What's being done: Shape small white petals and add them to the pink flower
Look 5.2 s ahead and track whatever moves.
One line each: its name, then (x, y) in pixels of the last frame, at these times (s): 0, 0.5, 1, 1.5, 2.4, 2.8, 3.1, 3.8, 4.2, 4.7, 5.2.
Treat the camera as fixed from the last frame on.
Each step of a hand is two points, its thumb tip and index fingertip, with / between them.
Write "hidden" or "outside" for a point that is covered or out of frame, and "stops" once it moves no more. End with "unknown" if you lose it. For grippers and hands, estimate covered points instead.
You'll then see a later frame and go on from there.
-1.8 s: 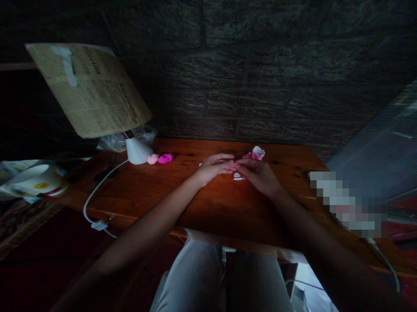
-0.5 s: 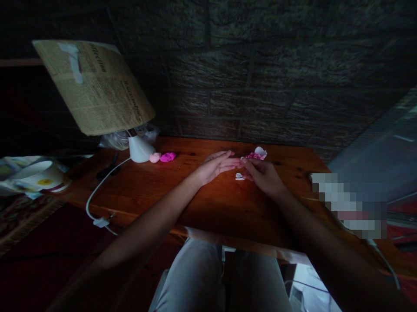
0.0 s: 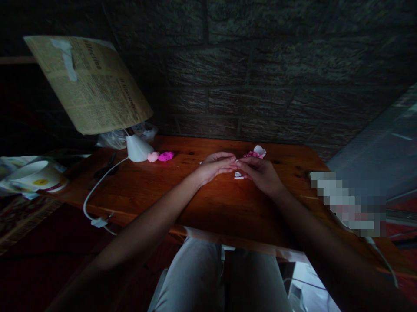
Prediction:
thin white rolled stem: (239, 178) (239, 178) (239, 178) (239, 178) (237, 162) (236, 158) (236, 156) (234, 157) (236, 161) stops
small white petal: (237, 162) (238, 161) (240, 162) (243, 162) (242, 159) (245, 158) (243, 160) (242, 162) (242, 161) (243, 158) (245, 158)
left hand: (236, 161)/(234, 157) (236, 162)/(235, 155) (238, 163)/(234, 156) (241, 172)/(238, 167) (238, 163)/(236, 163) (237, 159)/(236, 157) (236, 159)/(235, 156) (236, 160)/(236, 156) (238, 162)/(236, 159) stops
right hand: (235, 164)/(234, 166) (241, 157)/(237, 168) (236, 162)/(235, 164) (240, 161)/(240, 166) (239, 161)/(237, 162) (241, 159)/(239, 162) (239, 160)/(239, 160) (239, 162)/(238, 160) (240, 162)/(240, 160) (241, 161)/(243, 159) (243, 161)/(244, 155)

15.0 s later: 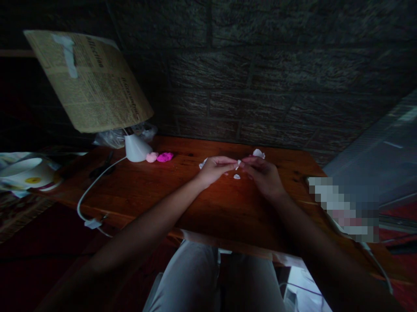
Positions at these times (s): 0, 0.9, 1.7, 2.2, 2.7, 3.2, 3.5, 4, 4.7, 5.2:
thin white rolled stem: (238, 165) (235, 158) (231, 159) (234, 162) (235, 163) (238, 159) (238, 161) stops
left hand: (239, 167)/(238, 164) (235, 160)/(237, 157) (234, 157)/(233, 156) (236, 161)/(234, 159) (237, 163)/(236, 159) (238, 163)/(237, 157) (240, 168)/(238, 161) (239, 168)/(238, 163) (242, 169)/(240, 167) (241, 168)/(240, 167)

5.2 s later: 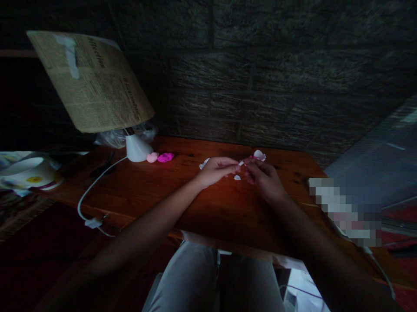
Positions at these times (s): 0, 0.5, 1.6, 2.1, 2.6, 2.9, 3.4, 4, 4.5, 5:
thin white rolled stem: (241, 163) (240, 167) (244, 175) (238, 179) stops
left hand: (241, 169)/(240, 168) (223, 161)/(224, 159) (222, 167)/(224, 159) (236, 179)/(236, 176) (236, 179)/(237, 175) (237, 175)/(235, 173) (238, 175)/(235, 176) (237, 173)/(234, 176) (237, 173)/(235, 172) (240, 173)/(235, 176)
right hand: (243, 161)/(241, 167) (240, 166)/(240, 165) (237, 178)/(236, 178) (239, 180)/(238, 176) (244, 178)/(238, 174) (238, 181)/(235, 179) (235, 175)/(234, 177) (235, 173)/(234, 173) (234, 174)/(233, 173) (232, 176)/(233, 172)

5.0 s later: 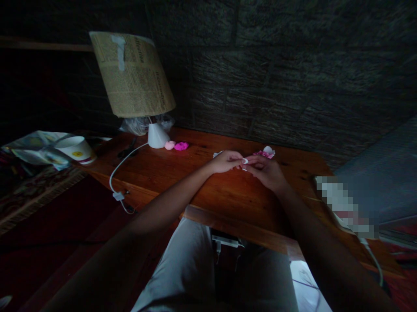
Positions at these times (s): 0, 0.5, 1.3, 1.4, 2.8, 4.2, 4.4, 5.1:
left hand: (250, 163)/(244, 166) (248, 162)/(247, 163) (249, 163)/(246, 166) (249, 164)/(246, 166) (237, 165)/(239, 165) (249, 164)/(249, 163) (247, 159)/(247, 158) (248, 161)/(247, 159)
right hand: (243, 165)/(243, 162) (247, 160)/(245, 162) (245, 165)/(244, 164) (246, 164)/(245, 164) (245, 161)/(244, 160) (249, 157)/(245, 168) (248, 158)/(244, 165) (246, 161)/(244, 164)

